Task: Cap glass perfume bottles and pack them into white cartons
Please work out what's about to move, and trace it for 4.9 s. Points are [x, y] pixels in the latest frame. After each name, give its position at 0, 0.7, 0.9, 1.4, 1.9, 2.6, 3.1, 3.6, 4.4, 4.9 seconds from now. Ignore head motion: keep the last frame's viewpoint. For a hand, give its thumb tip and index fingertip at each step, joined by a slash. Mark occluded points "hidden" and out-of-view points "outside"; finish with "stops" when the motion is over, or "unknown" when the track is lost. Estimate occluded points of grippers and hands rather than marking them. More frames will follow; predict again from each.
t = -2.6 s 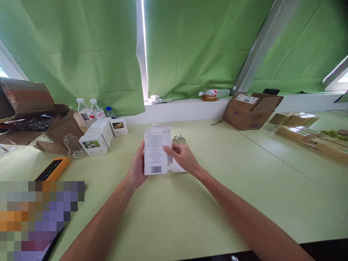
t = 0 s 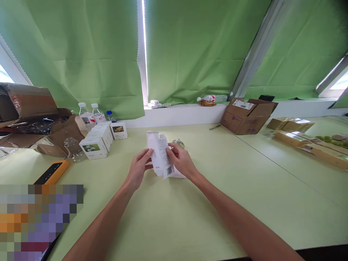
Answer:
white printed carton with flower picture: [160, 154] [159, 155] [159, 155] [158, 154] [158, 150] [157, 152] [153, 149] [151, 149] [158, 148] [157, 147]
left hand: [152, 151]/[157, 149] [154, 152]/[160, 150] [153, 152]/[160, 149] [153, 152]/[154, 148] [150, 150]/[151, 148] [152, 151]/[151, 148] [152, 151]/[149, 144] [146, 149]/[141, 144] [155, 156]/[153, 141] [158, 160]/[153, 141]
right hand: [168, 149]/[164, 146] [161, 156]/[160, 146] [162, 156]/[160, 146] [161, 156]/[156, 153] [167, 150]/[164, 154] [168, 150]/[168, 158] [167, 151]/[163, 148] [163, 163]/[162, 141] [168, 155]/[164, 142] [167, 155]/[163, 143]

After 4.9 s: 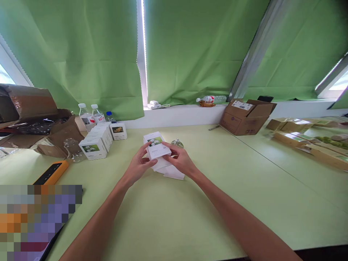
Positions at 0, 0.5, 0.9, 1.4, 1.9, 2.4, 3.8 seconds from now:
right hand: [165, 156]/[162, 144] [167, 162]/[159, 147] [163, 165]/[159, 147] [164, 158]/[160, 147] stops

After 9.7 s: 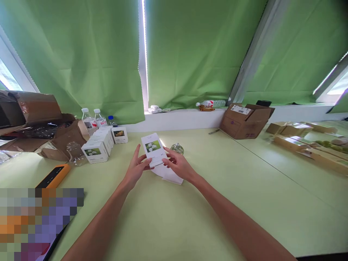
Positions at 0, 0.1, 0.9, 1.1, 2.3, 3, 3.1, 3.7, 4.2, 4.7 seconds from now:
white printed carton with flower picture: [154, 150] [154, 150] [155, 152] [156, 156] [155, 161] [157, 170] [157, 170] [157, 171] [155, 174] [156, 175]
left hand: [152, 158]/[142, 145] [152, 158]/[146, 147] [155, 159]/[153, 160] [154, 158]/[153, 161] [147, 152]/[149, 148] [144, 156]/[144, 156] [144, 157]/[144, 157] [141, 158]/[143, 161] [140, 160]/[143, 161] [141, 160]/[145, 159]
right hand: [165, 160]/[162, 146] [165, 160]/[161, 148] [157, 171]/[162, 146] [157, 172]/[159, 148] [160, 161]/[157, 154] [160, 164]/[155, 162] [160, 163]/[155, 162] [160, 165]/[157, 166] [159, 168]/[156, 170] [159, 168]/[156, 170]

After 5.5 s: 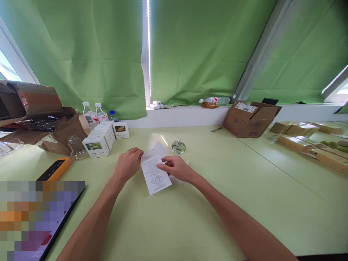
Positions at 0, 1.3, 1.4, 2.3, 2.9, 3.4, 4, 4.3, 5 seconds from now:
white printed carton with flower picture: [156, 173] [156, 172] [156, 172] [134, 157] [127, 158] stops
plain white cardboard insert: [164, 152] [164, 152] [164, 152] [164, 152] [164, 152] [170, 162] [163, 156] [162, 160] [160, 167]
left hand: [141, 155]/[143, 157] [142, 154]/[145, 152] [142, 151]/[144, 150] [132, 147]/[128, 147] [151, 156]/[147, 151] [154, 161]/[150, 151] [143, 148]/[138, 141] [140, 147]/[137, 143] [143, 149]/[140, 147]
right hand: [160, 167]/[157, 168] [161, 165]/[158, 167] [161, 164]/[158, 166] [166, 155]/[164, 159] [173, 162]/[177, 169] [170, 164]/[175, 171] [170, 159]/[171, 157] [167, 161]/[167, 160] unknown

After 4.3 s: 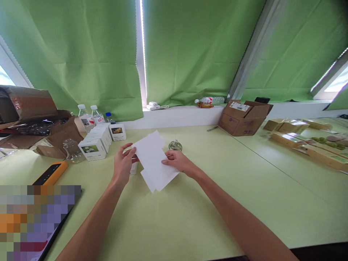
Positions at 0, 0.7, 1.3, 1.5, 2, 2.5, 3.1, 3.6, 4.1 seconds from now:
left hand: [136, 148]/[133, 145] [139, 150]/[136, 148] [147, 153]/[148, 157] [147, 153]/[148, 157] [146, 153]/[148, 158] [149, 156]/[149, 150] [146, 154]/[145, 150] [151, 160]/[151, 152] [147, 157]/[146, 151]

